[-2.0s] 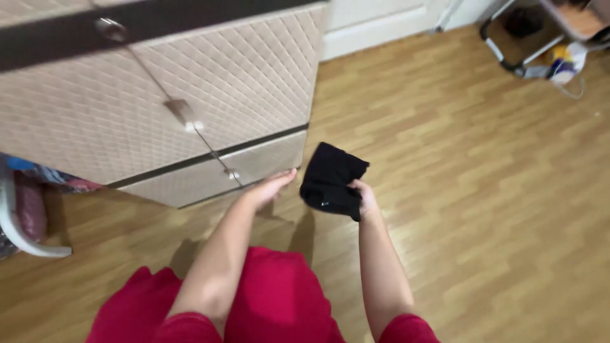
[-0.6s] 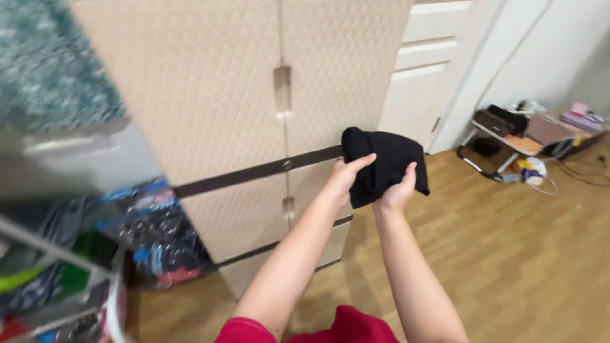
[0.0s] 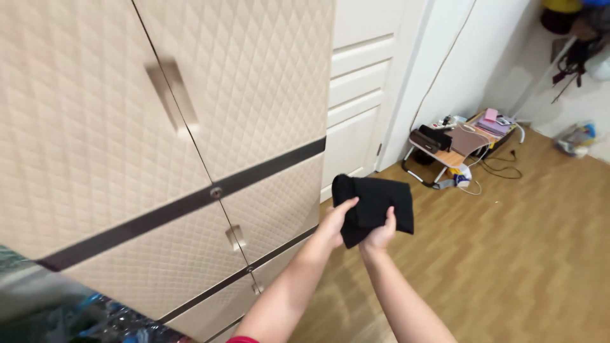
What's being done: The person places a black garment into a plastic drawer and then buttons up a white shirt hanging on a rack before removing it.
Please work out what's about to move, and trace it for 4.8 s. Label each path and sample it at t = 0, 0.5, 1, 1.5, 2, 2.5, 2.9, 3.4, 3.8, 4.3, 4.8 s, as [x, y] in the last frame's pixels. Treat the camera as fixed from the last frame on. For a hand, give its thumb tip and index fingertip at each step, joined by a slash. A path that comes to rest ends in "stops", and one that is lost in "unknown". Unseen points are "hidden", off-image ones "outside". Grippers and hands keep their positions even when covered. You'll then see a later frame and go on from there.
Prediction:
folded black garment: [373, 207] [343, 201] [279, 173] [297, 124] [299, 134] [326, 139] [319, 173] [335, 219] [366, 182] [286, 168] [223, 165]
beige quilted cabinet door: [81, 119] [81, 119] [81, 119] [79, 137] [64, 136] outside [34, 163] outside hidden hidden hidden
beige quilted cabinet door: [253, 76] [253, 76] [253, 76] [272, 53] [279, 64] [293, 53] [294, 76] [351, 66] [387, 56] [398, 53] [398, 53]
left hand: [365, 199]/[355, 204] [345, 194]/[324, 184] [231, 181]/[216, 163] [191, 143]/[199, 138] [193, 152]/[197, 152] [201, 181]/[186, 177] [224, 217]/[215, 220] [300, 255]/[271, 222] [332, 207]/[306, 191] [272, 162]/[263, 168] [208, 137]/[210, 148]
right hand: [390, 201]/[380, 195] [370, 192]/[359, 190] [287, 87]/[278, 112] [227, 147]/[206, 115] [231, 159]/[216, 128] [247, 177]/[242, 153] [258, 191]/[253, 186] [276, 194]/[282, 183] [337, 145]/[340, 138] [257, 93]/[279, 121] [223, 126]/[232, 144]

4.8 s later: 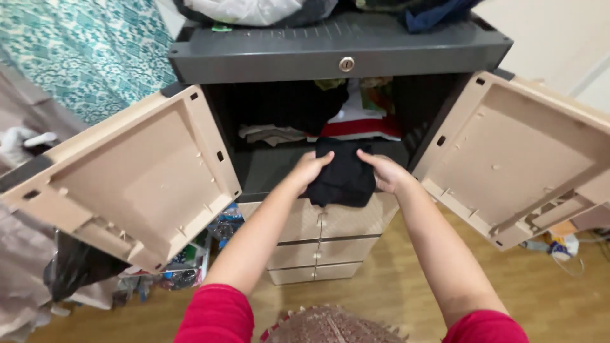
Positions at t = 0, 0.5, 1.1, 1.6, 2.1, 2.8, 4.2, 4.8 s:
folded black garment: [341, 173] [357, 155] hidden hidden hidden hidden hidden hidden
beige quilted cabinet door: [133, 181] [133, 181] [133, 181] [133, 181] [133, 181] [133, 181] [225, 175] [303, 147]
beige quilted cabinet door: [519, 157] [519, 157] [519, 157] [519, 157] [519, 157] [519, 157] [466, 154] [413, 124]
left hand: [340, 152]/[336, 157] [350, 134]/[345, 132] [348, 139]/[342, 135] [352, 150]/[349, 141] [345, 148]/[344, 142] [340, 168]/[339, 162] [307, 132]/[238, 110] [367, 102]/[361, 66]
right hand: [354, 150]/[352, 159] [359, 135]/[364, 135] [373, 57]/[380, 51] [351, 66]/[353, 56] [332, 78]/[329, 66] [320, 105]/[319, 78] [502, 125]/[510, 136] [367, 107]/[370, 63]

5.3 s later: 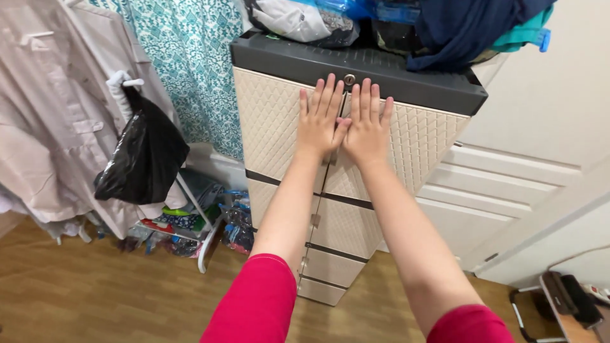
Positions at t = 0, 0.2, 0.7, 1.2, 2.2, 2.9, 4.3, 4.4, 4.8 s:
off-white button-up shirt: [71, 119] [71, 119] [71, 119] [71, 119] [71, 119] [59, 101] [84, 103] [68, 96] [84, 103]
left hand: [351, 121]/[342, 83] [349, 121]/[343, 85] [347, 124]/[342, 88] [343, 126]/[338, 89] [137, 146]/[136, 143] [70, 127]/[72, 126] outside [39, 62]/[35, 57] [59, 70]/[63, 61]
right hand: [336, 117]/[355, 86] [336, 117]/[354, 87] [337, 119]/[353, 91] [338, 122]/[353, 86] [167, 137]/[173, 136] [93, 111]/[94, 95] [82, 48]/[88, 57] [84, 50]/[94, 59] [96, 69]/[94, 76]

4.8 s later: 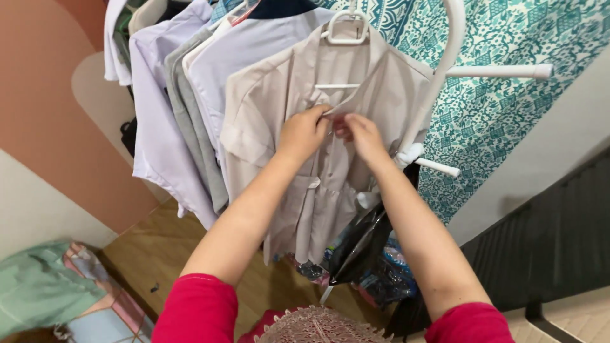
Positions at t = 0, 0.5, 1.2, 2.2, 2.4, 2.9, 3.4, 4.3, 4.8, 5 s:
left hand: [324, 119]/[330, 107] [320, 109]/[331, 88] [321, 95]/[330, 93] [314, 113]/[318, 110] [327, 111]/[330, 113] [336, 108]/[337, 110] [331, 107]/[332, 112] [326, 108]/[328, 106] [330, 114]/[330, 113] [328, 114]/[326, 115]
right hand: [348, 114]/[339, 120] [352, 114]/[335, 86] [339, 106]/[340, 102] [337, 98]/[337, 94] [331, 102]/[335, 91] [340, 105]/[337, 97] [338, 106]/[335, 102] [332, 108]/[331, 105] [339, 105]/[349, 100] [338, 107]/[339, 107]

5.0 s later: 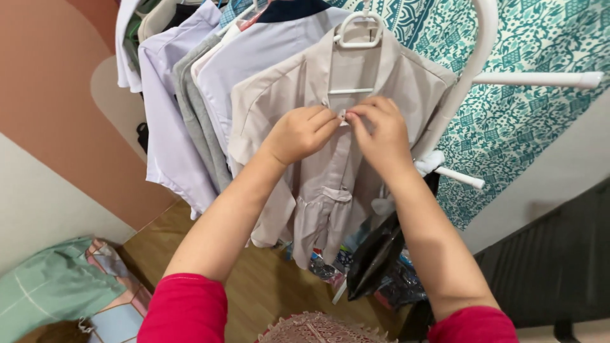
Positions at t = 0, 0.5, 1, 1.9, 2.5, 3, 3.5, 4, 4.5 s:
off-white button-up shirt: [335, 154] [334, 159] [337, 157] [330, 145] stops
left hand: [337, 121]/[336, 122] [344, 118]/[339, 120] [341, 112]/[341, 107] [340, 142]/[321, 133] [309, 138]/[311, 131] [321, 140]/[323, 131] [320, 145]/[318, 142] [324, 151]/[324, 143] [316, 152]/[318, 148]
right hand: [349, 113]/[350, 113] [348, 123]/[348, 114] [342, 114]/[343, 112] [335, 143]/[331, 130] [333, 137]/[332, 127] [329, 125]/[328, 122] [336, 136]/[331, 138] [330, 142]/[327, 141] [327, 144]/[325, 143]

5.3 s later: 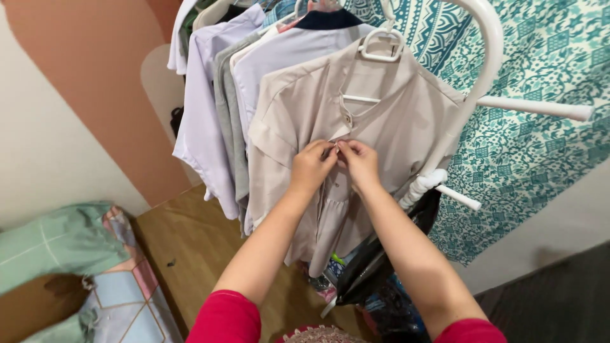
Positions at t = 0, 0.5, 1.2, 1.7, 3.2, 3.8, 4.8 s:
left hand: [333, 149]/[333, 145] [334, 146]/[335, 144] [337, 149]/[334, 146] [340, 141]/[340, 140] [337, 162]/[330, 150] [326, 146]/[326, 142] [326, 140]/[330, 140]
right hand: [340, 140]/[338, 143] [349, 144]/[345, 149] [350, 149]/[345, 148] [354, 150]/[347, 156] [345, 159]/[348, 153] [346, 156]/[348, 151] [343, 144]/[346, 143]

